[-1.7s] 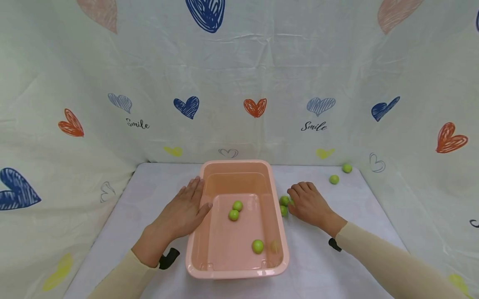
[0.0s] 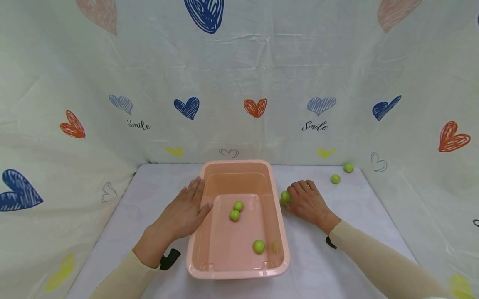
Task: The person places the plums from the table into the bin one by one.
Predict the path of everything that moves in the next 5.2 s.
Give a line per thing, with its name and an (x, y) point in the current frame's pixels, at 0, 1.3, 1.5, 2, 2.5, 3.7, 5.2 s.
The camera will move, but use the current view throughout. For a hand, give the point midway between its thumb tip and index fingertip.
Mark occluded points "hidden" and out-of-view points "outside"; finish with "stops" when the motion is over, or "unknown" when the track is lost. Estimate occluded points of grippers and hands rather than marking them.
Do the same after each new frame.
green plum: (286, 197) (281, 169) (277, 167) (257, 175) (240, 186) (225, 217) (224, 217)
right hand: (289, 197) (284, 170) (278, 169) (258, 175) (241, 186) (225, 218) (229, 213)

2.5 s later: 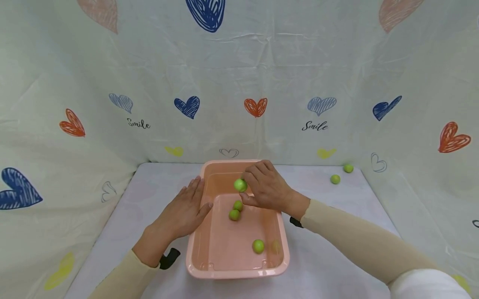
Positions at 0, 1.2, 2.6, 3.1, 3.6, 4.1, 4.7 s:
green plum: (240, 185) (225, 217) stops
right hand: (241, 186) (225, 218) (229, 213) (238, 191) (275, 172) (302, 181) (298, 204)

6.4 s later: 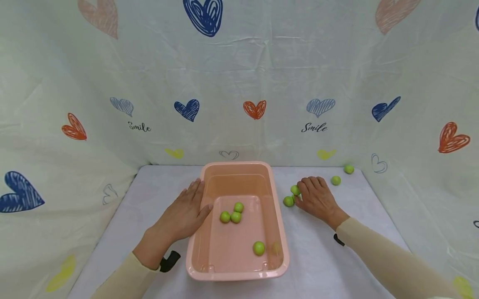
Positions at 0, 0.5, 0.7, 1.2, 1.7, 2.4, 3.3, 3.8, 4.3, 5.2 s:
green plum: (296, 190) (288, 183) (285, 181) (279, 172) (269, 165) (236, 178) (230, 183) (228, 197) stops
right hand: (298, 191) (291, 184) (288, 182) (282, 173) (271, 166) (236, 178) (229, 183) (229, 179) (230, 178) (260, 163)

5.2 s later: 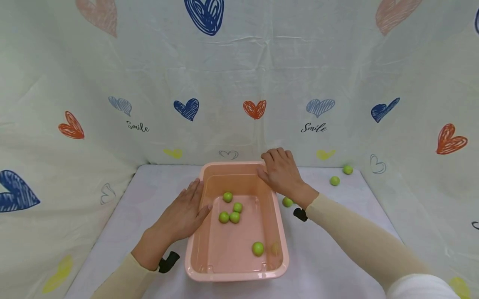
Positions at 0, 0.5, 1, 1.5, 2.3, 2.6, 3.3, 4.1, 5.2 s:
green plum: (296, 199) (296, 199) (296, 199) (296, 199) (296, 197) (303, 189) (306, 185) (305, 184) (284, 162)
right hand: (260, 163) (287, 174) (299, 193) (300, 197) (299, 197) (308, 190) (311, 188) (311, 186) (287, 163)

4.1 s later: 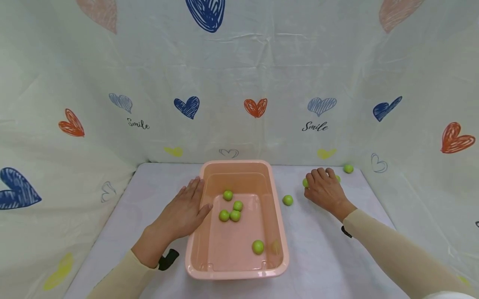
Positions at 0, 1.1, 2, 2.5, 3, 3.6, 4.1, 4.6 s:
green plum: (306, 183) (284, 160) (250, 179) (246, 191) (249, 189) (258, 213) stops
right hand: (312, 185) (287, 162) (251, 181) (245, 194) (251, 190) (252, 189) (264, 173) (290, 182)

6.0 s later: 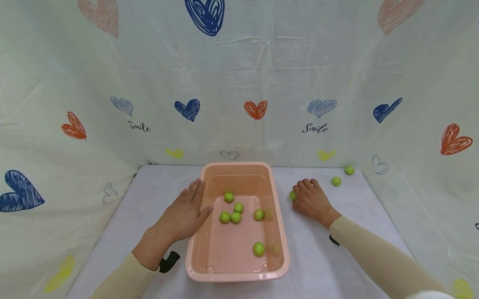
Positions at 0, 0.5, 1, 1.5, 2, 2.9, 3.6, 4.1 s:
green plum: (293, 195) (297, 192) (295, 186) (291, 177) (288, 165) (251, 172) (249, 179) (250, 199)
right hand: (297, 197) (301, 194) (299, 188) (294, 180) (291, 166) (253, 175) (251, 182) (251, 181)

